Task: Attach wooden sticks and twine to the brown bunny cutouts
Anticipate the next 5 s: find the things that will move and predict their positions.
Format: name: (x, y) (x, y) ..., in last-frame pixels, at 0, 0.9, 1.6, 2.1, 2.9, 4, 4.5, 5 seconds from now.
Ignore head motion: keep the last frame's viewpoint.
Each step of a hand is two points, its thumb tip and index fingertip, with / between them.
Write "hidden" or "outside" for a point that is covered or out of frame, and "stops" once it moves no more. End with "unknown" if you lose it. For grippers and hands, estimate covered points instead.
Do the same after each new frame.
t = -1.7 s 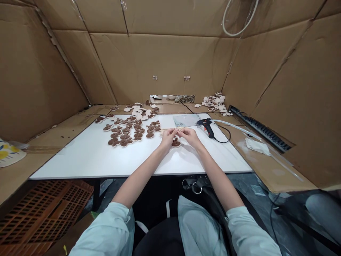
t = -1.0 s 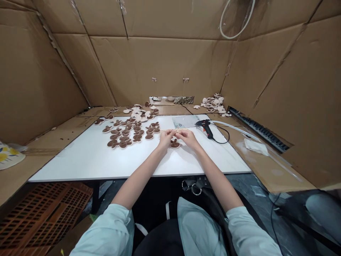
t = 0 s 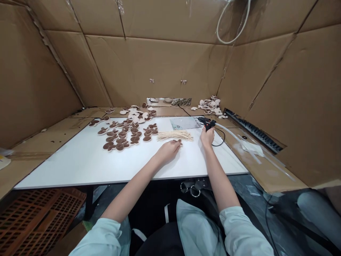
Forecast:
black hot glue gun: (207, 124) (199, 125) (197, 125) (196, 126) (197, 132) stops
right hand: (205, 128)/(208, 128) (193, 132)/(199, 130) (192, 133)/(197, 130) (192, 133)/(197, 130) (198, 139)/(199, 137) stops

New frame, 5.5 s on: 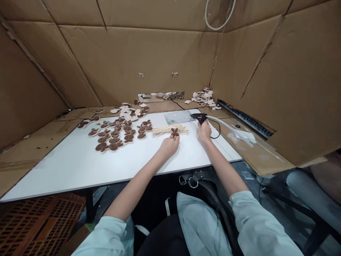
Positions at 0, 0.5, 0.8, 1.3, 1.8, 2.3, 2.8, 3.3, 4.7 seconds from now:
left hand: (177, 142)/(177, 140) (176, 141)/(176, 140) (177, 141)/(176, 140) (177, 140)/(177, 141) (171, 132)/(171, 132) (175, 133)/(174, 133) (172, 131)/(170, 135) (167, 132)/(165, 132) (174, 132)/(173, 133)
right hand: (199, 123)/(203, 121) (197, 124)/(204, 119) (189, 126)/(187, 125) (178, 129)/(176, 130) (178, 126)/(177, 127) (177, 126)/(177, 129) (178, 124)/(179, 129) (175, 127)/(177, 130) (173, 130)/(175, 133)

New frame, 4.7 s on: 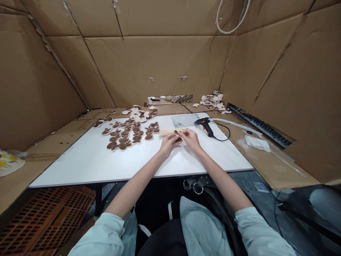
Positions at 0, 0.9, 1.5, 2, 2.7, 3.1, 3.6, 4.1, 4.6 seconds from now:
left hand: (181, 135)/(179, 136) (180, 136)/(178, 138) (181, 139)/(177, 133) (181, 138)/(177, 133) (159, 129)/(165, 131) (161, 126)/(170, 130) (156, 124)/(173, 126) (176, 134)/(177, 136) (177, 137)/(179, 137)

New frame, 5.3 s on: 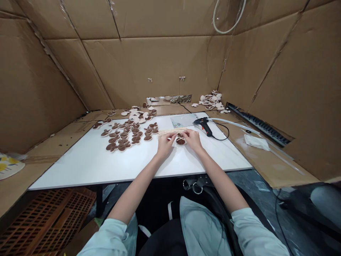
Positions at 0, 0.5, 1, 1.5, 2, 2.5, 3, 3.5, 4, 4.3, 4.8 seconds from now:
left hand: (176, 135)/(178, 135) (179, 140)/(181, 139) (181, 142)/(181, 142) (181, 143)/(182, 142) (181, 142)/(181, 144) (177, 139)/(179, 139) (174, 135)/(175, 137) (184, 140)/(183, 138) (183, 141)/(182, 141) (183, 142)/(181, 144) (185, 144)/(184, 142)

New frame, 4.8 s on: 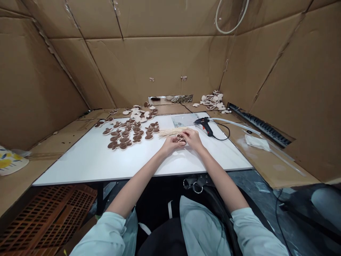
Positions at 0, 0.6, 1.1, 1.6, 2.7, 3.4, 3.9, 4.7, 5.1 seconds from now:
left hand: (186, 144)/(185, 141) (172, 129)/(174, 129) (178, 138)/(179, 137) (179, 140)/(182, 141) (180, 140)/(181, 139) (180, 139)/(182, 140) (175, 132)/(176, 134) (166, 129)/(168, 128) (145, 122)/(147, 120)

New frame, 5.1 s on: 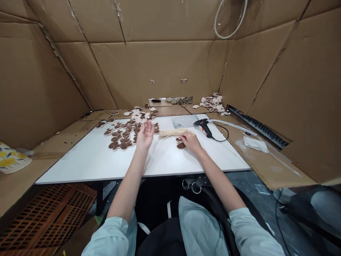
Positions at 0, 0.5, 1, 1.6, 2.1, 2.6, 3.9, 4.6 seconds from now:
left hand: (145, 123)/(148, 122) (156, 123)/(155, 123) (164, 122)/(165, 123) (168, 130)/(167, 131) (170, 130)/(166, 131) (172, 132)/(166, 134) stops
right hand: (181, 137)/(179, 139) (180, 139)/(179, 142) (200, 106)/(197, 107) (170, 131)/(165, 126) (169, 132)/(167, 131) (169, 134)/(171, 133) (171, 133)/(173, 134) (172, 132)/(174, 134)

